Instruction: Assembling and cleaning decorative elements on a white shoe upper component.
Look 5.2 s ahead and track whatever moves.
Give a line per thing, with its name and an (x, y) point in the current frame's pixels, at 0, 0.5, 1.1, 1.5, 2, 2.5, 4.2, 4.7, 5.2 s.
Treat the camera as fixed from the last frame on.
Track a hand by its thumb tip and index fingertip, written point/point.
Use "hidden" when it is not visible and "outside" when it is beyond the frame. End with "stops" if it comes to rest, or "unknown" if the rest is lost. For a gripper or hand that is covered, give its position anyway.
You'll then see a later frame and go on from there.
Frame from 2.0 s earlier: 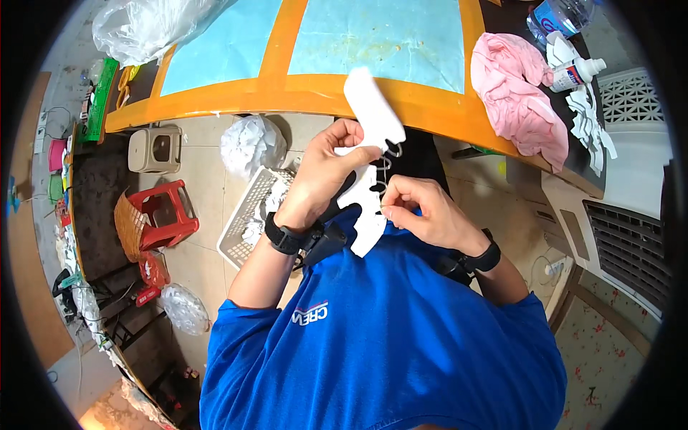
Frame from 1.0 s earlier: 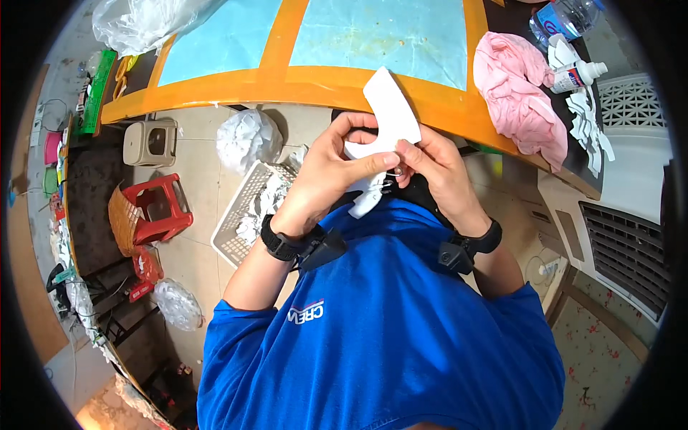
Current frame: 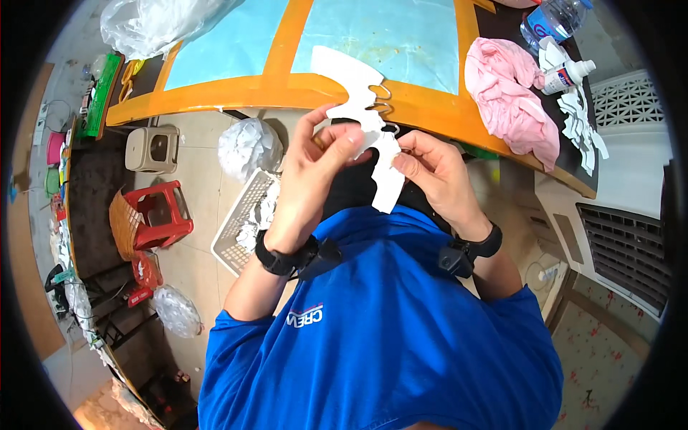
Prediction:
white shoe upper piece with metal rings: (371, 123) (370, 123) (372, 117) (372, 114) (370, 126) (375, 138) (472, 142) (532, 146) (570, 141)
left hand: (358, 132)/(339, 106) (381, 172)/(356, 132) (371, 159)/(367, 129) (383, 160)/(368, 129) (366, 141)/(369, 138) (385, 156)/(373, 162) (459, 124)/(460, 128) (446, 156)/(449, 149) (422, 128)/(426, 115)
right hand: (391, 158)/(388, 159) (387, 158)/(395, 169) (399, 141)/(393, 157) (389, 144)/(388, 162) (391, 155)/(395, 176) (390, 145)/(390, 149) (483, 146)/(475, 128) (556, 144)/(548, 135) (592, 143)/(583, 132)

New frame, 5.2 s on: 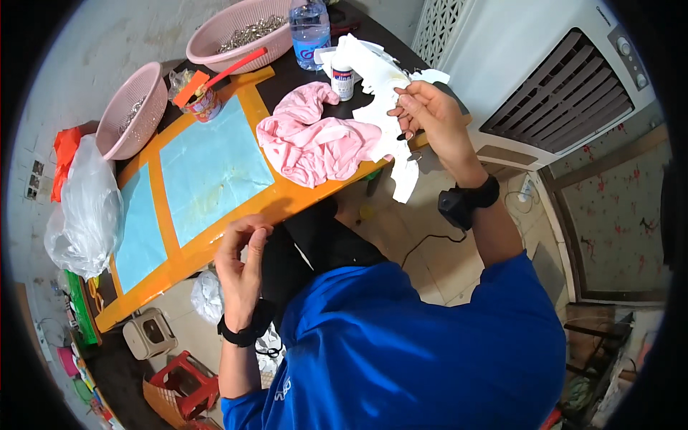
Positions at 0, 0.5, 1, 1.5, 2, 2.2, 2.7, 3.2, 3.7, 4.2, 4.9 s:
white shoe upper piece with metal rings: (385, 117) (313, 133) (234, 155) (221, 141) (227, 135) (220, 138) (222, 134) (228, 136) (221, 133) (225, 143) (225, 137)
left hand: (261, 231)/(260, 218) (318, 199)/(295, 166) (265, 180)/(244, 159) (219, 164)/(219, 150) (220, 134)/(228, 145) (206, 128)/(220, 133) (233, 143)/(225, 149) (237, 151)/(226, 144) (224, 138)/(210, 122) (214, 138)/(221, 132) (222, 147)/(211, 126)
right hand: (403, 96)/(392, 96) (334, 106)/(327, 106) (244, 122)/(240, 130) (224, 119)/(223, 124) (224, 115)/(229, 129) (223, 129)/(224, 128) (224, 129)/(226, 130) (235, 120)/(231, 126) (229, 126)/(225, 127) (225, 141)/(228, 123) (227, 117)/(233, 107)

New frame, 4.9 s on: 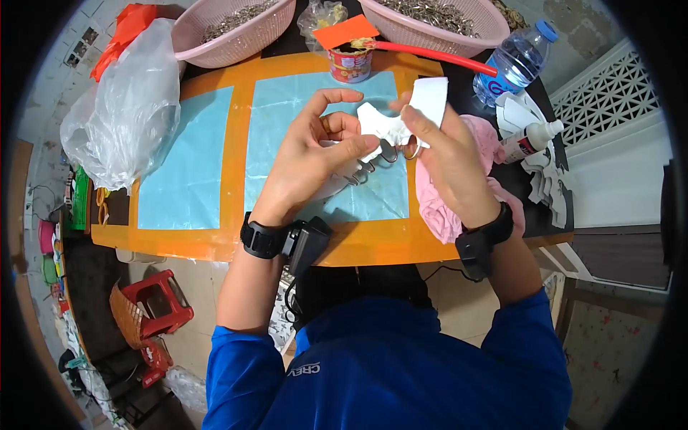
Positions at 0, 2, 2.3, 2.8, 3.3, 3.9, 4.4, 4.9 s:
white shoe upper piece with metal rings: (381, 131) (189, 423) outside outside (200, 421) (268, 339) (406, 264) (453, 194)
left hand: (373, 144)/(362, 102) outside outside outside outside/(173, 427) (280, 350)/(225, 291) (388, 264)/(360, 196) (449, 218)/(437, 151)
right hand: (405, 114)/(404, 98) (222, 397)/(184, 420) (215, 429)/outside (206, 413)/outside (207, 397)/(168, 419) (296, 324)/(232, 306) (464, 219)/(499, 139) (458, 201)/(460, 152)

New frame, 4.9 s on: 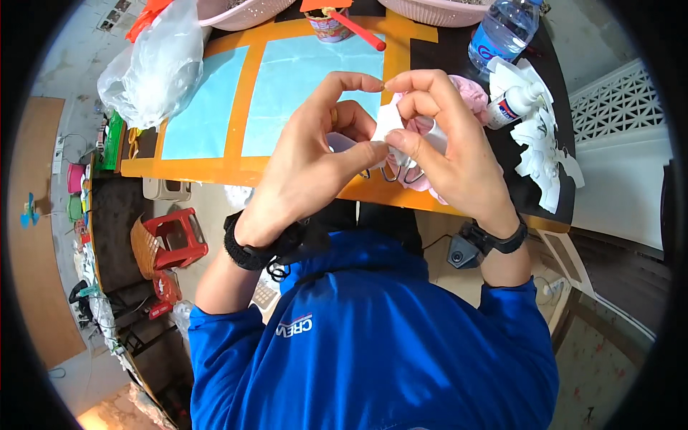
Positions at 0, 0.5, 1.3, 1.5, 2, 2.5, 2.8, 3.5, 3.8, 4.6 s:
white shoe upper piece with metal rings: (388, 131) (366, 134) (337, 135) (331, 135) (297, 94) (313, 113) (303, 101) (301, 103) (296, 97) (301, 103)
left hand: (383, 152)/(378, 94) (361, 139)/(361, 99) (340, 139)/(331, 149) (331, 128)/(336, 138) (289, 78)/(295, 94) (277, 111)/(301, 105) (286, 119)/(287, 103) (287, 101)/(302, 101) (277, 103)/(272, 84) (305, 118)/(305, 93)
right hand: (393, 137)/(396, 94) (377, 127)/(379, 97) (337, 138)/(363, 136) (338, 127)/(350, 135) (353, 108)/(348, 100) (324, 126)/(332, 124) (309, 124)/(312, 122) (318, 102)/(323, 90) (308, 97)/(307, 79) (317, 107)/(311, 98)

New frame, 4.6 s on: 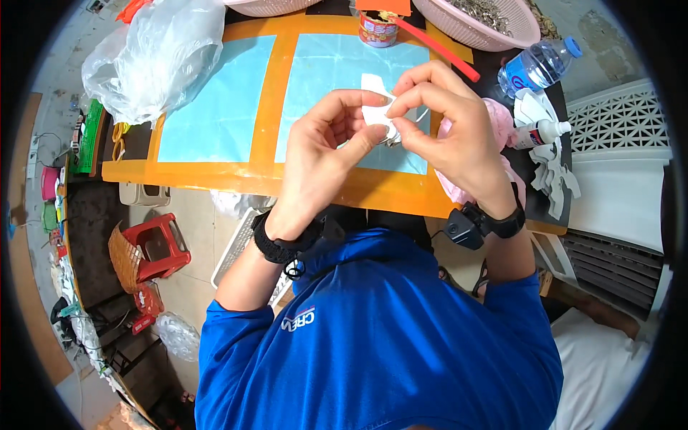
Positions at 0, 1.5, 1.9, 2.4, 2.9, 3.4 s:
white shoe upper piece with metal rings: (381, 114) (371, 96) (379, 117) (382, 111) (390, 120) (373, 127)
left hand: (382, 131)/(380, 102) (366, 113)/(356, 104) (368, 121)/(352, 110) (378, 125)/(354, 110) (360, 117)/(351, 105) (396, 141)/(374, 122)
right hand: (402, 122)/(400, 112) (384, 118)/(394, 111) (387, 127)/(405, 106) (392, 119)/(400, 93) (394, 120)/(402, 92) (383, 130)/(393, 108)

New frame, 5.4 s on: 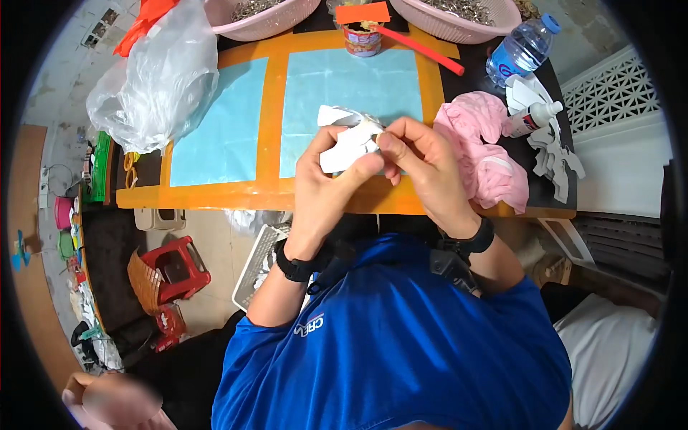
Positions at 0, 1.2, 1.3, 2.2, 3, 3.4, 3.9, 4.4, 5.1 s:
white shoe upper piece with metal rings: (357, 138) (375, 121) (370, 123) (378, 133) (384, 131) (389, 127) (392, 140) (398, 152) (399, 131)
left hand: (365, 146)/(365, 140) (364, 138)/(368, 141) (360, 140)/(363, 143) (370, 134)/(368, 138) (381, 126)/(380, 134) (385, 135)/(367, 111) (394, 151)/(385, 112) (394, 156)/(393, 134) (404, 130)/(400, 142)
right hand: (382, 136)/(383, 150) (384, 145)/(381, 151) (384, 142)/(379, 151) (395, 139)/(386, 145) (397, 137)/(393, 147) (403, 138)/(398, 145) (403, 141)/(397, 134) (407, 152)/(401, 140) (411, 128)/(405, 133)

